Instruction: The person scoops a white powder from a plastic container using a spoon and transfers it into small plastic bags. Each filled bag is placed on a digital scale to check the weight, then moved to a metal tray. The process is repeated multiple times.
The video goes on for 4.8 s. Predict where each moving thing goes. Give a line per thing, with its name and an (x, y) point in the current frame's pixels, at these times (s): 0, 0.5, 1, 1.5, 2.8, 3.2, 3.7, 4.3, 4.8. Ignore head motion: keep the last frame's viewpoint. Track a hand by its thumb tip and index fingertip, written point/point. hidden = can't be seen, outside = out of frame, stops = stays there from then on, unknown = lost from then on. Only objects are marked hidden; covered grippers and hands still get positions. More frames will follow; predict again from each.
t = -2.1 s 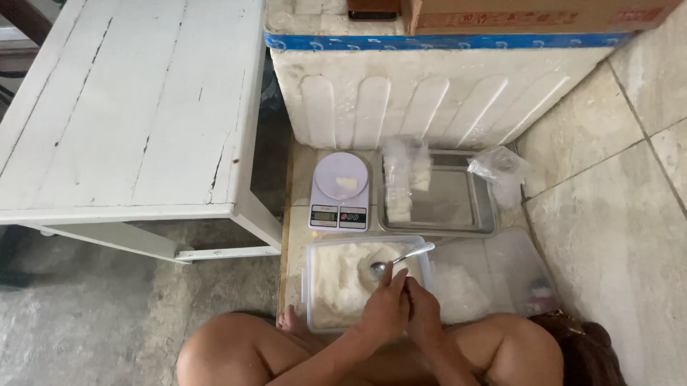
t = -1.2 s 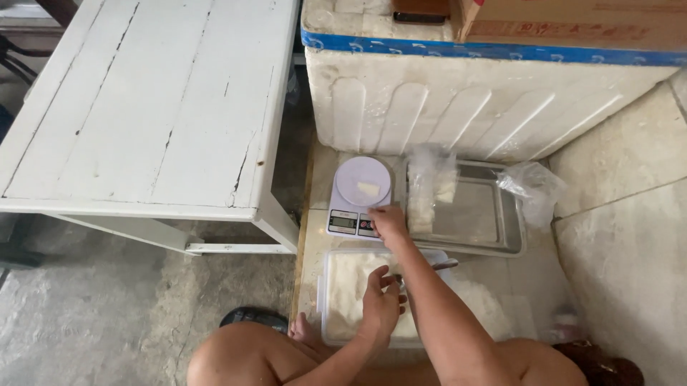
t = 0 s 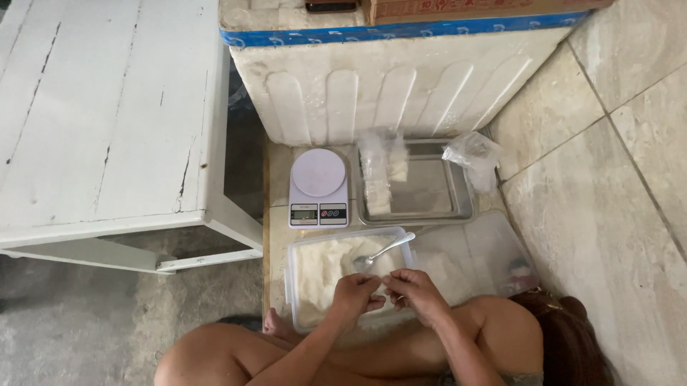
small clear plastic bag: (381, 289) (381, 290) (381, 294) (383, 295) (325, 174) stops
left hand: (381, 278)/(382, 282) (380, 276)/(380, 280) (384, 278)/(377, 293) (384, 279)/(383, 294) (387, 287)/(385, 285) (372, 267)/(371, 256) (415, 305)/(411, 281) (366, 280)/(370, 263) (383, 285)/(376, 265)
right hand: (383, 278)/(386, 287) (382, 275)/(381, 281) (380, 279)/(384, 288) (381, 276)/(382, 287) (329, 202)/(328, 193) (388, 272)/(381, 263) (373, 280)/(379, 257) (357, 220)/(350, 206) (330, 194)/(330, 195)

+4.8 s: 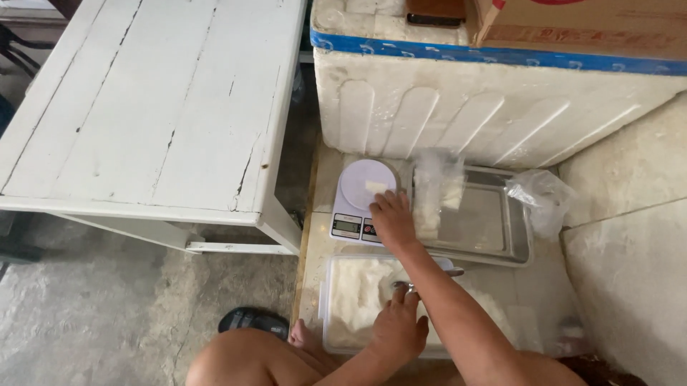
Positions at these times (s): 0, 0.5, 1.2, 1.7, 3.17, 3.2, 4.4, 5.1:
small clear plastic bag: (376, 188) (447, 210) (457, 179) (452, 192) (465, 206) stops
small clear plastic bag: hidden hidden hidden hidden (477, 283) (481, 282) (441, 328) (397, 289)
left hand: (423, 321)/(417, 297) (432, 331)/(429, 308) (431, 338)/(432, 318) (432, 341)/(434, 322) (425, 337)/(426, 325) (425, 338)/(426, 325) (446, 322)/(432, 302) (393, 280)/(396, 274)
right hand: (378, 211)/(378, 212) (457, 218)/(449, 215) (458, 185)/(457, 166) (449, 203)/(466, 183) (490, 302)/(489, 309) (494, 302)/(491, 313) (451, 319)/(452, 320) (441, 286)/(433, 283)

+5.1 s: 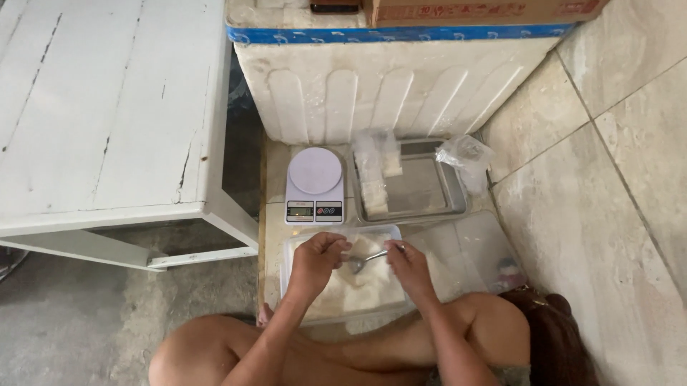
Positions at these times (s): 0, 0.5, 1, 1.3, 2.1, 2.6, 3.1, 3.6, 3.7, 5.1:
metal spoon: (376, 255) (381, 258) (405, 250) (422, 234) (408, 240) (403, 245) (409, 238) (394, 256) (390, 259) (377, 257)
small clear plastic bag: (346, 251) (345, 243) (353, 253) (367, 258) (362, 260) (363, 262) (362, 265) (355, 257) (355, 260) (324, 171)
left hand: (341, 243)/(344, 238) (345, 247)/(336, 224) (350, 259)/(348, 233) (361, 269)/(359, 236) (369, 273)/(365, 238) (362, 254)/(371, 243) (358, 254)/(371, 250) (341, 237)/(362, 240) (347, 241)/(366, 245) (384, 298)/(375, 294)
right hand: (390, 246)/(384, 246) (394, 247)/(386, 252) (432, 235)/(418, 242) (463, 213)/(447, 223) (440, 217)/(424, 228) (431, 235)/(413, 240) (444, 231)/(426, 232) (410, 241)/(404, 250) (402, 247)/(399, 253) (328, 190)/(324, 199)

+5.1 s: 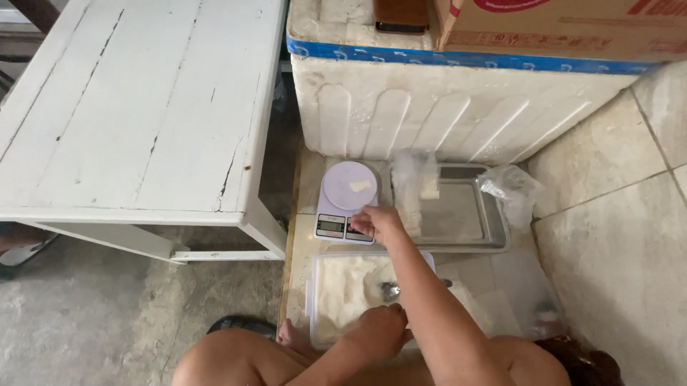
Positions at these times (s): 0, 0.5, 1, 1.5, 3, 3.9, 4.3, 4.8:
small clear plastic bag: (360, 188) (360, 188) (360, 188) (360, 188) (439, 208) (434, 191) (426, 193) (430, 195)
left hand: (413, 331)/(402, 324) (412, 342)/(408, 338) (400, 337)/(404, 332) (400, 329)/(402, 326) (424, 355)/(414, 343) (423, 356)/(413, 345) (422, 355)/(412, 345) (418, 351)/(409, 340)
right hand: (362, 208)/(357, 216) (416, 299)/(417, 304) (404, 294)/(403, 304) (405, 285)/(406, 284) (463, 220)/(460, 222) (439, 191)/(458, 173) (422, 201)/(431, 201) (501, 249)/(519, 273)

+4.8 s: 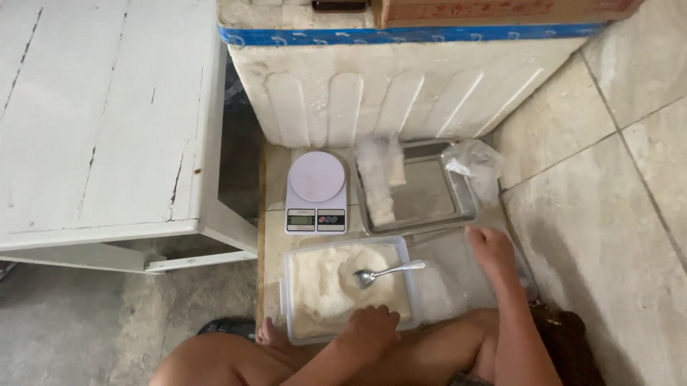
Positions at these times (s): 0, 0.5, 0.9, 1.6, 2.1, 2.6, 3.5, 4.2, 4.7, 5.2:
metal spoon: (389, 271) (389, 271) (389, 271) (389, 271) (389, 271) (389, 271) (385, 282) (391, 283) (417, 274) (405, 269)
small clear plastic bag: hidden (443, 275) (458, 259) (408, 325) (395, 320) (395, 296) (351, 257) (328, 247) (344, 260) (348, 264)
left hand: (398, 335)/(389, 325) (395, 337)/(386, 329) (401, 312)/(395, 307) (402, 315)/(400, 321) (392, 305)/(394, 308) (392, 286)/(392, 294) (335, 251)/(339, 248) (320, 247)/(323, 251) (328, 250)/(333, 247) (333, 253)/(338, 249)
right hand: (470, 226)/(488, 247) (448, 279)/(456, 290) (461, 283)/(454, 282) (417, 314)/(411, 321) (393, 317)/(396, 330) (400, 306)/(399, 318) (400, 270)/(391, 280) (412, 275)/(399, 281) (452, 266)/(438, 273) (440, 262)/(426, 266)

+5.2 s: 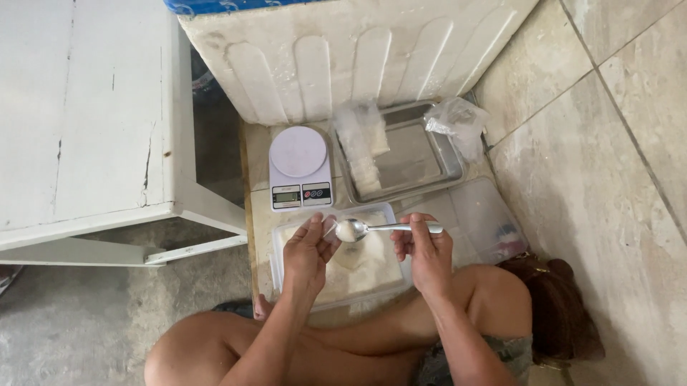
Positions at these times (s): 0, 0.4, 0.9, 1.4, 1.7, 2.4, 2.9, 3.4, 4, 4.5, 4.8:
metal spoon: (386, 227) (384, 227) (384, 226) (406, 223) (415, 235) (403, 240) (391, 238) (389, 236) (396, 238) (369, 248) (369, 248)
small clear plastic bag: (331, 229) (329, 227) (335, 227) (337, 231) (340, 233) (334, 230) (334, 229) (336, 228) (344, 236) (353, 245) (357, 218)
left hand: (314, 219)/(320, 216) (306, 215)/(320, 211) (314, 223)/(329, 221) (316, 226)/(335, 223) (326, 228)/(346, 227) (320, 229)/(338, 224) (323, 229)/(342, 224) (323, 230)/(345, 228) (327, 234)/(353, 232) (341, 235)/(361, 242) (347, 271)/(363, 245)
right hand: (417, 215)/(404, 222) (411, 215)/(397, 223) (407, 221)/(394, 223) (442, 217)/(427, 220) (446, 226)/(434, 231) (434, 228)/(420, 238) (419, 231)/(404, 235) (413, 235)/(401, 236) (416, 228)/(408, 232) (373, 246)/(364, 244) (375, 209)/(368, 207)

